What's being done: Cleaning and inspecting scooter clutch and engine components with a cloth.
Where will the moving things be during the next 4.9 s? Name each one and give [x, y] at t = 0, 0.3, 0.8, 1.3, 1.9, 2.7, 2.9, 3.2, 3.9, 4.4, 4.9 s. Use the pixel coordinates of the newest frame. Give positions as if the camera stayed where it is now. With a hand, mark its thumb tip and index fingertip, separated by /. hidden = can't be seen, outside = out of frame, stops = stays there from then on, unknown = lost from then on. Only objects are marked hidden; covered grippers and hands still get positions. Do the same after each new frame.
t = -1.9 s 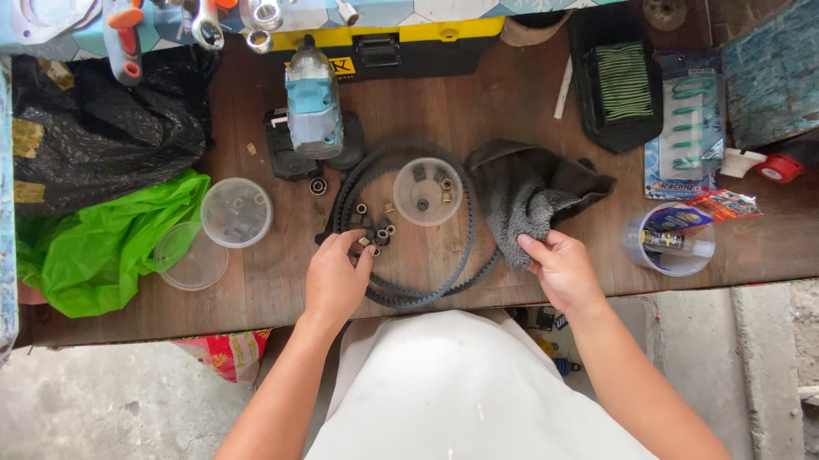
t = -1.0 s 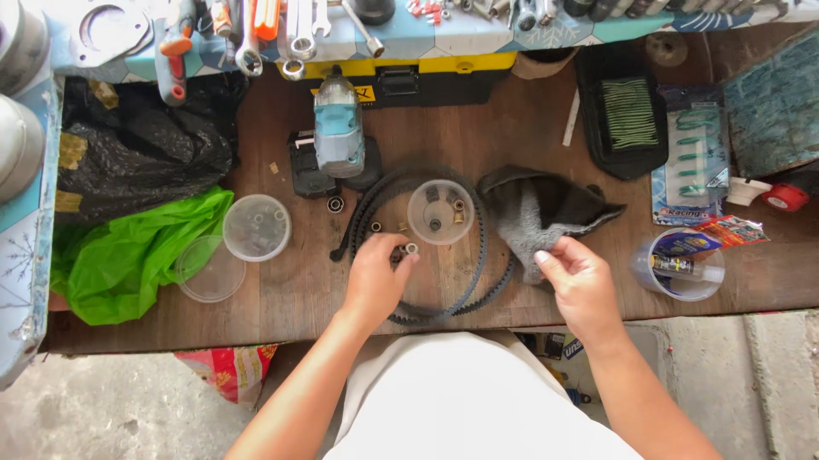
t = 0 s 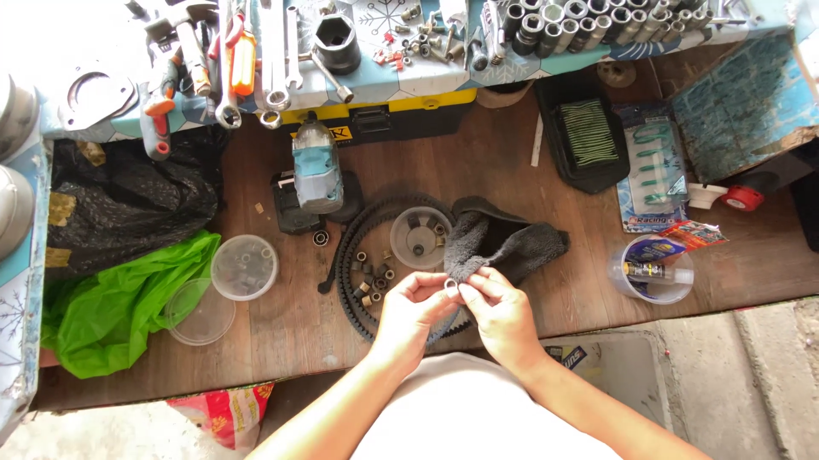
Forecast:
gray cleaning cloth: [502, 243] [498, 245] [494, 244] [493, 251] [492, 247] [490, 249] [490, 250] [489, 247] [482, 244] [481, 244] [483, 252]
small pale roller weight: [450, 284] [446, 283] [444, 281] [442, 289] [437, 271] hidden hidden hidden hidden hidden hidden
left hand: [452, 290]/[447, 277] [446, 285]/[442, 277] [441, 288]/[440, 276] [441, 297]/[440, 281] [438, 282]/[438, 266] [444, 290]/[429, 253] [445, 294]/[430, 251] [444, 291]/[436, 258] [444, 294]/[433, 250] [444, 303]/[437, 261] [446, 296]/[444, 285]
right hand: [464, 289]/[457, 279] [461, 293]/[452, 282] [457, 291]/[452, 277] [457, 299]/[447, 285] [457, 300]/[447, 278] [456, 298]/[448, 278] [457, 299]/[448, 280] [461, 297]/[459, 282] [452, 302]/[444, 287] [451, 301]/[444, 282] [465, 304]/[462, 293]

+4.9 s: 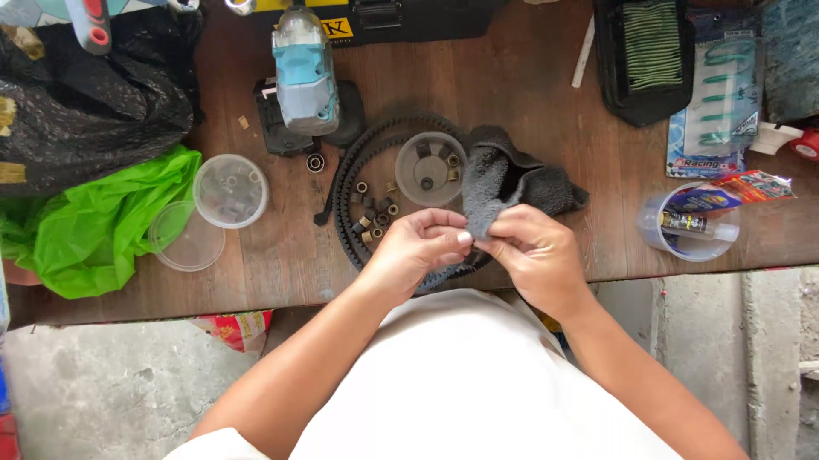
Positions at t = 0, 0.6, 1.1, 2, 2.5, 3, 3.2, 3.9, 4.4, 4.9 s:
gray cleaning cloth: [512, 184] [579, 186] [525, 193] [492, 208] [493, 205] [491, 211] [490, 212] [491, 212] [485, 225] [621, 177]
small beige roller weight: hidden [397, 215] [424, 209] [465, 241] [469, 246] [473, 251] [477, 248] [476, 250] [471, 252] hidden
left hand: [462, 232]/[460, 218] [396, 225]/[391, 206] [422, 222]/[423, 198] [459, 245]/[462, 234] [466, 253]/[464, 236] [468, 260]/[473, 238] [475, 261]/[475, 241] [476, 259]/[472, 236] [471, 264]/[470, 240] [383, 194]/[355, 155]
right hand: [483, 244]/[481, 231] [646, 187]/[645, 170] [548, 218]/[545, 196] [478, 246]/[473, 230] [480, 231]/[476, 228] [493, 234]/[489, 231] [498, 231]/[495, 231] [497, 226]/[498, 223] [501, 244]/[498, 236] [690, 190]/[698, 173]

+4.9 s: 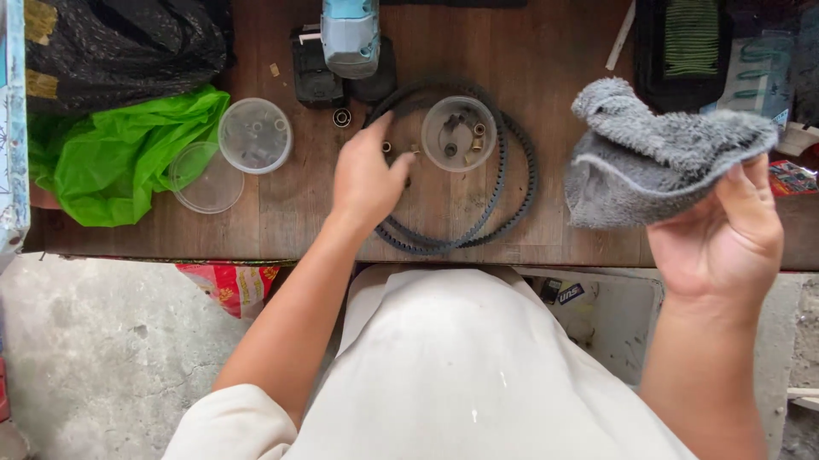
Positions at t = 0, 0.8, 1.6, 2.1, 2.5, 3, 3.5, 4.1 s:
gray cleaning cloth: [655, 153] [544, 172] [510, 183] [521, 184] [516, 183] [535, 188] [507, 196] [498, 198]
small gray roller weight: hidden [447, 162] hidden hidden hidden hidden [478, 193] hidden
left hand: [408, 158]/[384, 116] [449, 177]/[438, 170] [501, 218]/[499, 192] unknown
right hand: [725, 168]/[736, 151] [569, 183]/[578, 169] [519, 194]/[516, 179] [554, 180]/[549, 168] [551, 182]/[552, 166] [549, 211]/[546, 186] [523, 198]/[521, 181] [505, 201]/[509, 183]

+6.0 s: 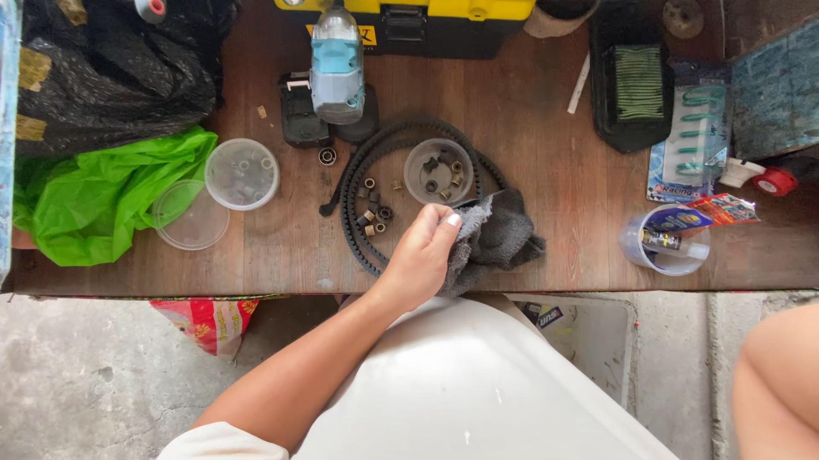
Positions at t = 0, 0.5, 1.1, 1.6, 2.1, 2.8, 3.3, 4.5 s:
gray cleaning cloth: [493, 236] [501, 237] [494, 241] [505, 238] [510, 218] [473, 212] [469, 207] [477, 227]
left hand: [455, 220]/[458, 228] [479, 221]/[480, 221] [478, 236]/[485, 240] [470, 255]/[471, 257] [446, 219]/[451, 217] [421, 203]/[423, 200] [407, 207]/[412, 205] [416, 195]/[418, 172]

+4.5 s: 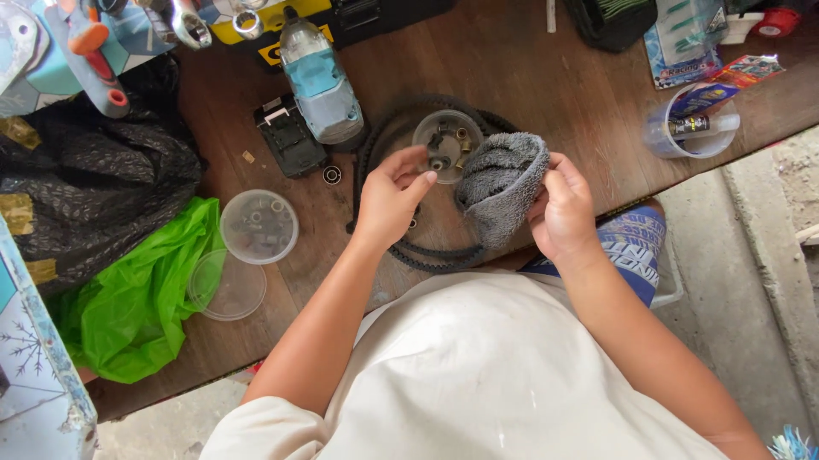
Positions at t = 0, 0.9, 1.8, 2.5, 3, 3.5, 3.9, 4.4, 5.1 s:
gray cleaning cloth: [499, 185] [497, 187] [499, 182] [479, 188] [459, 204] [481, 180] [478, 183] [484, 181] [480, 192]
small roller weight: hidden hidden [437, 222] [423, 204] [406, 214] [424, 211] hidden hidden hidden
left hand: [430, 175]/[421, 152] [399, 203]/[401, 177] [446, 226]/[441, 219] [428, 208]/[426, 203] [407, 223]/[410, 221] [422, 214]/[424, 202] [424, 211]/[431, 214] [430, 205]/[439, 196] [456, 212]/[448, 189]
right hand: [543, 168]/[534, 155] [523, 182]/[516, 173] [463, 233]/[447, 214] [473, 203]/[473, 167] [488, 181]/[497, 153] [440, 221]/[435, 210] [439, 227]/[432, 211] [445, 200]/[444, 196] [473, 212]/[459, 202]

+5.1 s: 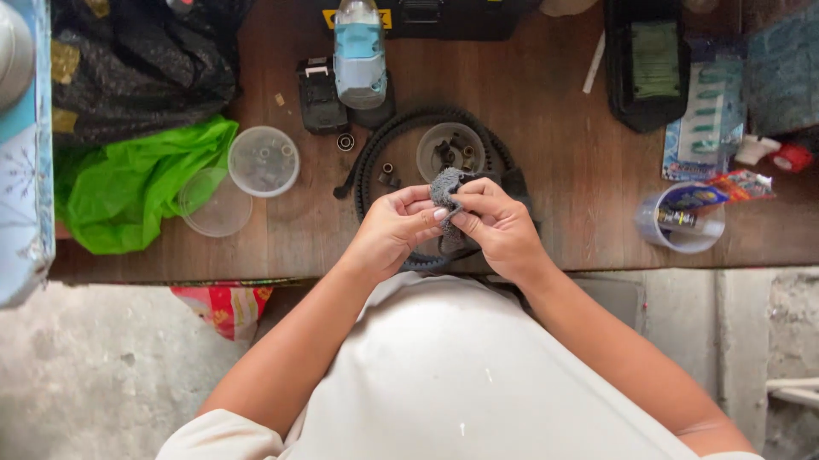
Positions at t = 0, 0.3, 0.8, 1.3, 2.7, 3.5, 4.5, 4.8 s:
gray cleaning cloth: [468, 201] [480, 206] [484, 203] [477, 193] [490, 213] [459, 210] [462, 211] [464, 215]
round metal bearing: hidden hidden hidden hidden [403, 205] [417, 196] [417, 202] [411, 193]
left hand: [440, 210]/[444, 189] [446, 218]/[444, 191] [437, 210]/[441, 187] [422, 211]/[423, 181] [408, 197]/[407, 187] [400, 193]/[414, 188] [414, 198]/[421, 200] [408, 190]/[415, 193]
right hand: [456, 216]/[446, 202] [462, 223]/[450, 206] [451, 222]/[445, 207] [433, 207]/[432, 197] [509, 186]/[501, 174] [440, 206]/[457, 173] [418, 223]/[416, 181] [430, 225]/[443, 202]

